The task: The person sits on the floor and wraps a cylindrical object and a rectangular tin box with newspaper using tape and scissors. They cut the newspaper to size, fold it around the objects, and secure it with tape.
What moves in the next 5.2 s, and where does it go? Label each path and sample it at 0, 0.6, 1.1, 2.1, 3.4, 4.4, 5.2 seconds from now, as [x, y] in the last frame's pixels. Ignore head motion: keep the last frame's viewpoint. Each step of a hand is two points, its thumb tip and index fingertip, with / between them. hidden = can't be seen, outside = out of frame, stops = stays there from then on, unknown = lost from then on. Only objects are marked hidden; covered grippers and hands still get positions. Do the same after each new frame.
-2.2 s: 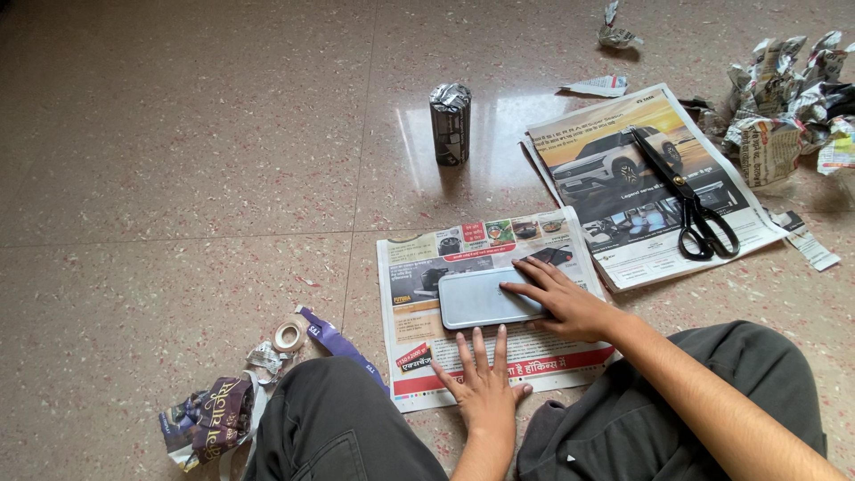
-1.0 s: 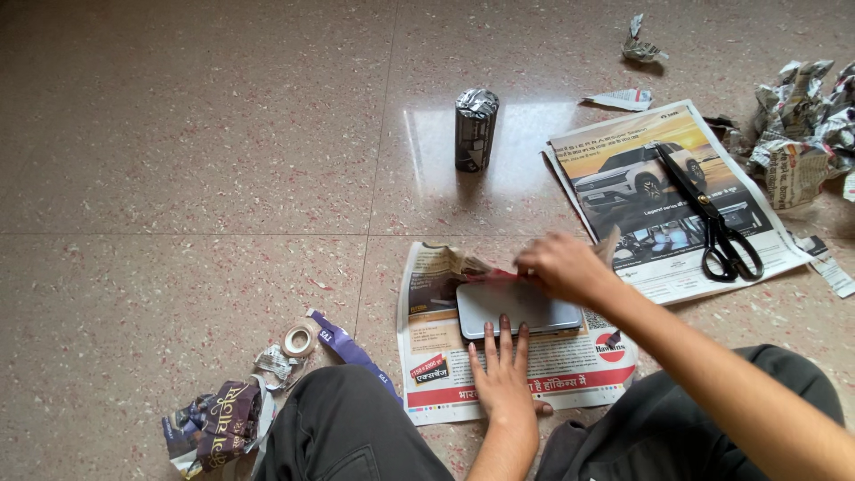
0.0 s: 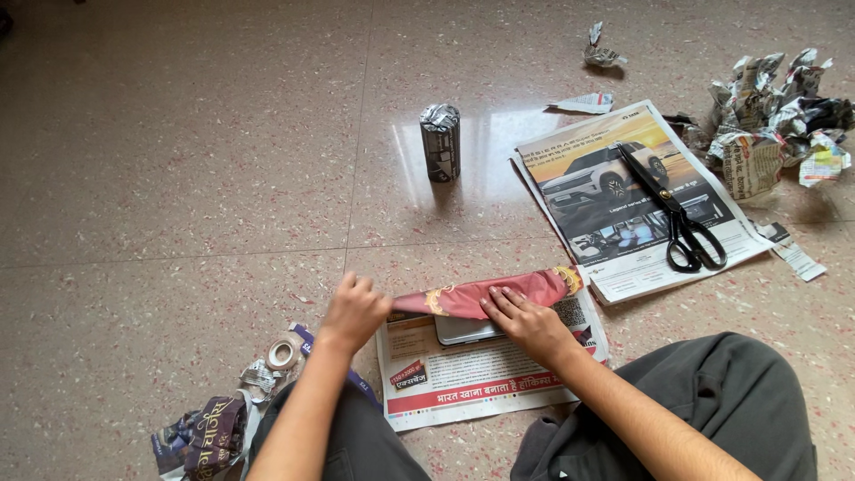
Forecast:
newspaper sheet with red Hawkins ad: [489, 347] [496, 347] [493, 341] [496, 342] [498, 314] stops
left hand: [381, 303]/[379, 309] [489, 324]/[487, 288] [492, 337]/[487, 293] [482, 335]/[476, 301] [481, 346]/[482, 331] [505, 356]/[505, 348] [458, 334]/[455, 332]
right hand: [512, 317]/[487, 295] [513, 320]/[497, 296] [531, 329]/[524, 287] [524, 327]/[502, 296] [529, 328]/[520, 330] [521, 353]/[509, 353] [520, 372]/[486, 337]

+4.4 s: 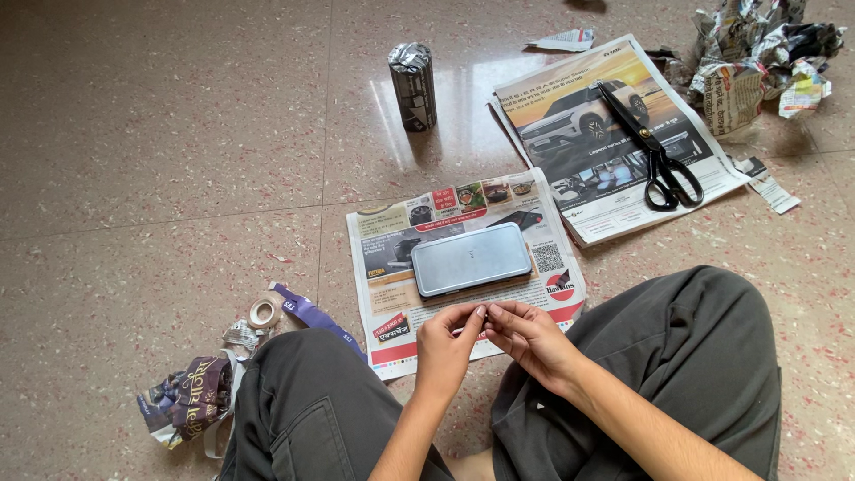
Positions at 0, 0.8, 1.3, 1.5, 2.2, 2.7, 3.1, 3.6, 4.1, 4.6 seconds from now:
newspaper sheet with red Hawkins ad: [468, 273] [468, 273] [468, 273] [468, 273] [470, 257] [472, 285] [473, 290] [470, 291] [460, 298] [459, 301]
left hand: [481, 310]/[482, 303] [434, 291]/[433, 290] [439, 234]/[432, 232] [447, 208]/[432, 196] [445, 206]/[436, 188] [451, 279]/[461, 258] [453, 289]/[462, 263] [453, 291]/[462, 263] [392, 265]/[392, 261] [386, 258]/[387, 250]
right hand: [498, 308]/[487, 309] [496, 326]/[460, 293] [493, 324]/[460, 285] [489, 325]/[472, 280] [487, 331]/[476, 285] [487, 336]/[478, 293] [478, 331]/[482, 281] [504, 285]/[488, 239] [513, 277]/[484, 249] [512, 281]/[484, 252]

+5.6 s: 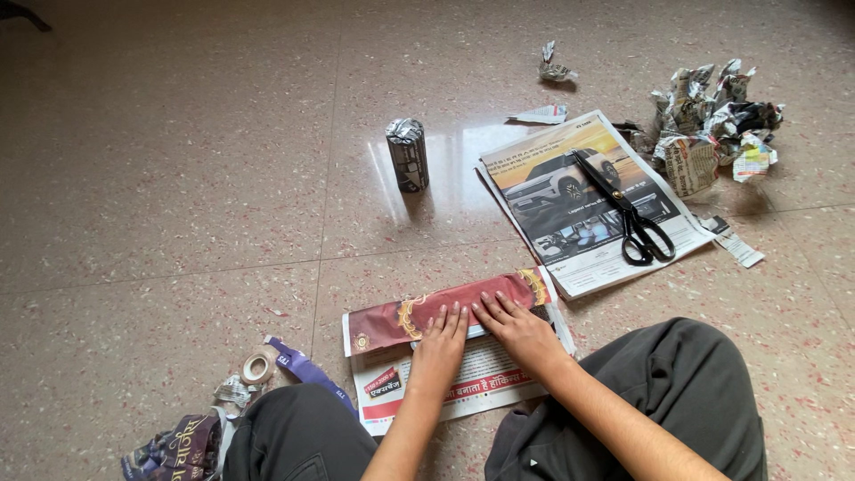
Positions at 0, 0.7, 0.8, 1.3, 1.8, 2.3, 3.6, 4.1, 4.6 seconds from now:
newspaper sheet with red Hawkins ad: [461, 350] [463, 351] [464, 350] [459, 350] [457, 351] [457, 347] [463, 357] [462, 355] [449, 323]
small roll of clear tape: [258, 367] [258, 367] [258, 367] [258, 367] [258, 367] [258, 367] hidden [254, 353] [500, 341]
left hand: [457, 338]/[463, 308] [457, 340]/[465, 309] [456, 340]/[464, 309] [456, 338]/[462, 308] [454, 338]/[462, 308] [452, 337]/[460, 308] [271, 360]/[244, 365] [282, 337]/[265, 346] [510, 360]/[500, 345]
right hand: [504, 331]/[478, 304] [546, 278]/[529, 270] [562, 272]/[547, 265] [511, 323]/[519, 308] [507, 327]/[515, 316] [510, 325]/[529, 306] [501, 358]/[473, 319] [502, 355]/[472, 316] [513, 324]/[490, 318]

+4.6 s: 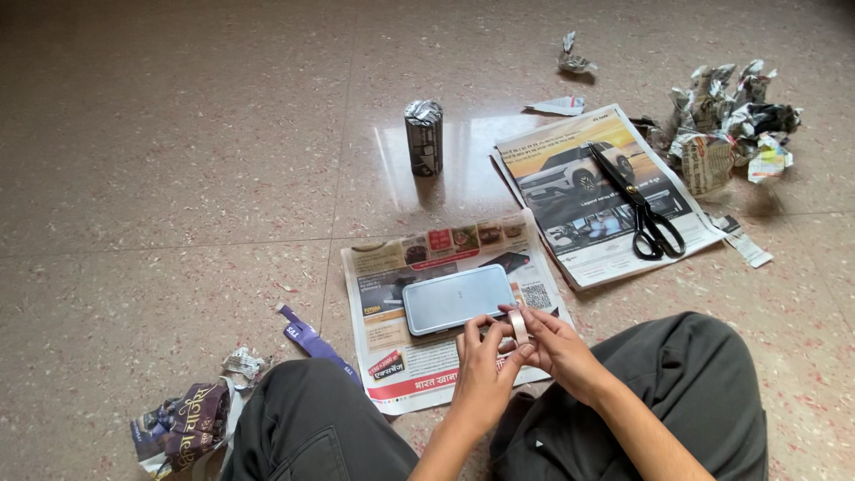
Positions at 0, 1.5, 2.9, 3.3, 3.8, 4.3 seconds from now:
small roll of clear tape: [517, 327] [515, 326] [458, 324] [471, 310] [467, 320] [468, 320]
left hand: [525, 348]/[514, 332] [519, 353]/[507, 324] [454, 319]/[467, 330] [471, 322]/[475, 317] [467, 323]/[472, 325] [464, 320]/[472, 323]
right hand: [528, 313]/[504, 306] [513, 340]/[506, 303] [533, 277]/[526, 268] [592, 295]/[599, 285] [535, 320]/[506, 319] [547, 302]/[501, 329]

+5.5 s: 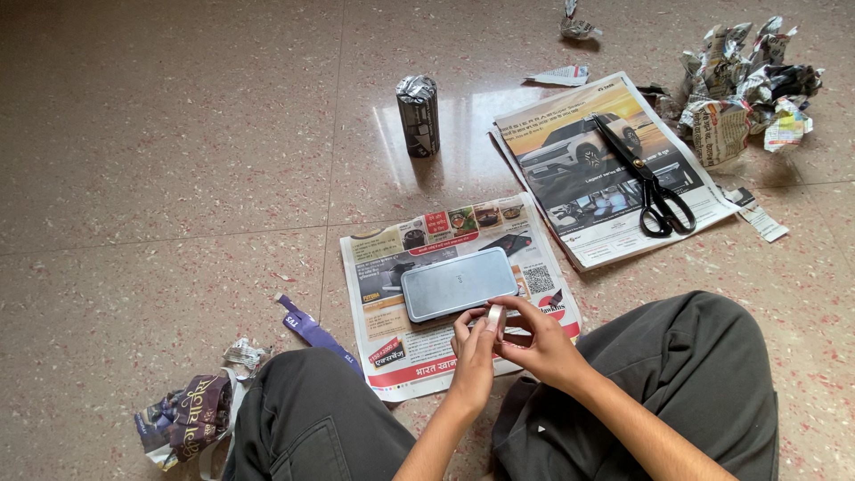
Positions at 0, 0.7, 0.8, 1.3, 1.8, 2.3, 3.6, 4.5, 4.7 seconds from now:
small roll of clear tape: [494, 321] [492, 323] [493, 323] [491, 317] [490, 325] [487, 323] [475, 326] [476, 322] [483, 319]
left hand: [487, 329]/[499, 324] [484, 332]/[500, 321] [487, 331]/[501, 329] [485, 325]/[495, 313] [478, 320]/[496, 330] [471, 321]/[489, 317] [493, 333]/[485, 328] [485, 322]/[483, 318] [491, 325]/[491, 320]
right hand: [496, 346]/[490, 302] [495, 352]/[486, 305] [494, 349]/[484, 305] [495, 345]/[490, 297] [494, 350]/[486, 302] [491, 348]/[485, 302] [503, 330]/[496, 321] [566, 316]/[582, 278] [512, 322]/[502, 301]

